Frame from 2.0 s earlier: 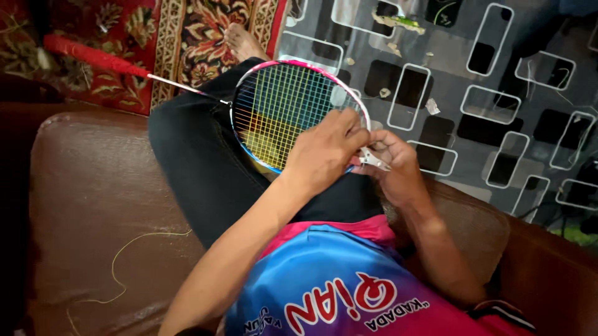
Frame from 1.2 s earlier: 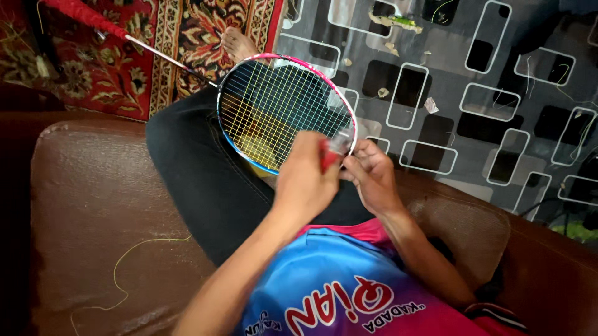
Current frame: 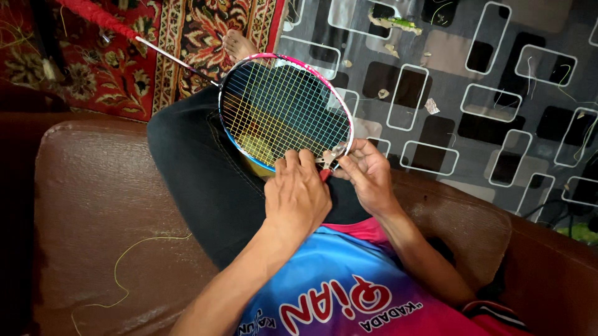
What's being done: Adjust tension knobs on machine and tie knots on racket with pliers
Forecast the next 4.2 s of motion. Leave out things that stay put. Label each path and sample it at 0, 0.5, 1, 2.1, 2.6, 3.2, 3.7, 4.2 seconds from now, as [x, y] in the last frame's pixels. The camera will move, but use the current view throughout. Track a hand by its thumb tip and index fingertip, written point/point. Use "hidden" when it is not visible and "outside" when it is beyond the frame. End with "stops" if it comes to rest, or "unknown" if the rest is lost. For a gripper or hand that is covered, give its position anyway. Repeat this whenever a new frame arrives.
pink and blue badminton racket with red grip: [284, 114] [285, 114] [290, 114] [316, 94] [316, 92] [313, 92] [345, 72] [371, 80]
red-handled cutting pliers: [326, 169] [328, 170] [325, 179] [210, 134] [205, 141] [204, 129] [321, 178] [320, 163]
left hand: [321, 181]/[307, 171] [316, 182]/[311, 174] [322, 178]/[309, 180] [216, 129]/[208, 132] [215, 128]/[204, 137] [210, 117]/[199, 126] [324, 155]/[316, 164] [317, 181]/[304, 170]
right hand: [342, 157]/[343, 147] [341, 156]/[342, 147] [348, 152]/[350, 142] [396, 86]/[385, 82] [361, 130]/[356, 136] [351, 128]/[347, 130] [350, 131]/[350, 137] [352, 146]/[366, 136]

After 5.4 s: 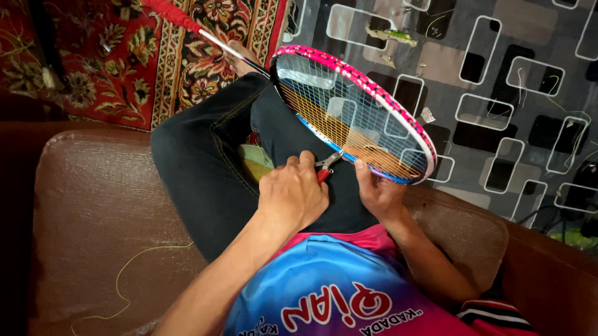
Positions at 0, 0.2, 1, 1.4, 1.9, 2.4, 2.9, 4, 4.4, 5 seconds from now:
pink and blue badminton racket with red grip: [351, 114] [351, 115] [355, 110] [372, 89] [355, 125] [358, 128] [283, 141] [283, 131] [283, 130] [291, 142]
red-handled cutting pliers: [324, 169] [324, 169] [325, 169] [310, 168] [316, 176] [313, 180] [309, 167] [315, 176] [312, 177] [208, 150]
left hand: [320, 185]/[307, 175] [320, 185]/[306, 174] [320, 179]/[306, 177] [310, 182]/[293, 174] [320, 173]/[310, 171] [318, 175]/[309, 174] [313, 181]/[295, 178] [312, 189]/[301, 184] [313, 185]/[299, 186] [235, 149]/[229, 159]
right hand: [354, 156]/[366, 151] [355, 157]/[367, 152] [347, 159]/[351, 159] [366, 152]/[368, 159] [422, 113]/[416, 135] [400, 87]/[389, 81] [332, 160]/[328, 149] [327, 163]/[326, 155] [330, 161]/[329, 153] [347, 149]/[343, 138]

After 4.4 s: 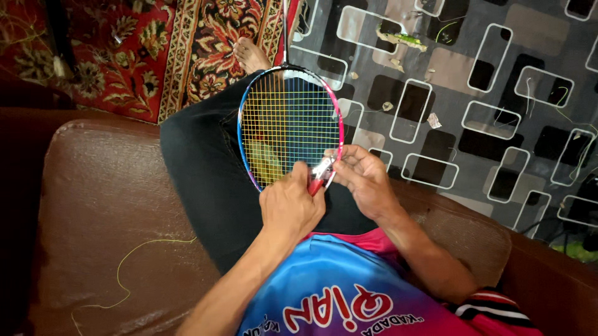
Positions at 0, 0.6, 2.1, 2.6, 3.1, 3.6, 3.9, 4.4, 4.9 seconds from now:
pink and blue badminton racket with red grip: [291, 129] [298, 141] [292, 162] [372, 20] [315, 44] [312, 53] [288, 83] [239, 61] outside
red-handled cutting pliers: [318, 177] [216, 145] [185, 152] [111, 228] [141, 269] stops
left hand: [318, 185]/[305, 185] [242, 145]/[235, 155] [228, 147]/[214, 161] [126, 221]/[108, 237] [189, 274]/[161, 253] [235, 297]/[220, 280] [245, 301]/[229, 293] [214, 308]/[194, 303] outside
right hand: [336, 162]/[336, 154] [353, 151]/[350, 139] [332, 189]/[320, 170] [400, 57]/[421, 34] [349, 39]/[355, 19] [302, 32]/outside [295, 39]/[236, 11] [280, 27]/[285, 20] [227, 62]/[218, 50]

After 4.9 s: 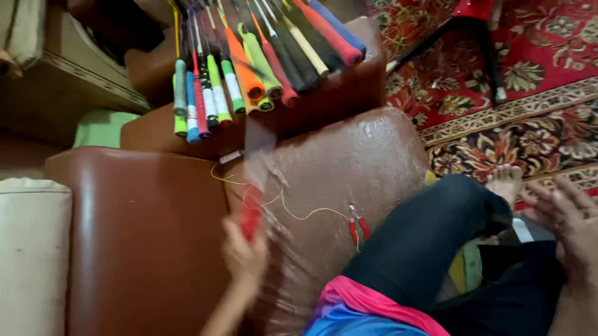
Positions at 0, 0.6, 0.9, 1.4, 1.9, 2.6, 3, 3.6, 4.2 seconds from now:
pink and blue badminton racket with red grip: [257, 103] [165, 44] [171, 33] stops
red-handled cutting pliers: [357, 224] [357, 224] [357, 224] [327, 201] [291, 155] outside outside outside outside
yellow string offcut: [282, 198] [282, 198] [282, 198] [282, 198] [258, 155] [179, 14] outside hidden hidden
left hand: [258, 222]/[245, 225] [169, 100]/[164, 99] [273, 157]/[274, 164] [312, 217]/[302, 240] unknown
right hand: [553, 193]/[553, 179] [536, 197]/[541, 189] [543, 204]/[547, 195] [576, 218]/[580, 199] outside outside outside/[233, 23] outside outside

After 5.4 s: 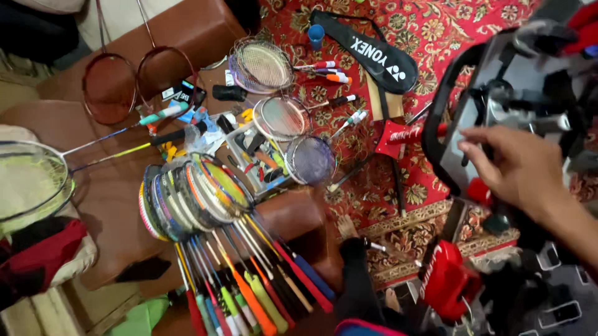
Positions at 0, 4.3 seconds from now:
purple and white badminton racket: [257, 68] [224, 82]
left hand: [261, 309]/[256, 317] [203, 95]/[206, 100]
right hand: [466, 148]/[463, 136] [477, 208]/[480, 213]

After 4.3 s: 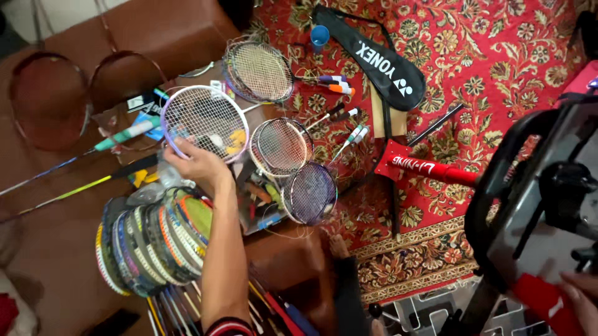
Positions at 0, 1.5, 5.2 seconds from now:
purple and white badminton racket: [205, 124] [525, 223] hidden
left hand: [175, 141]/[178, 143] [261, 179]/[248, 182] [213, 157]/[206, 169]
right hand: [494, 280]/[496, 284] [497, 307]/[470, 296] unknown

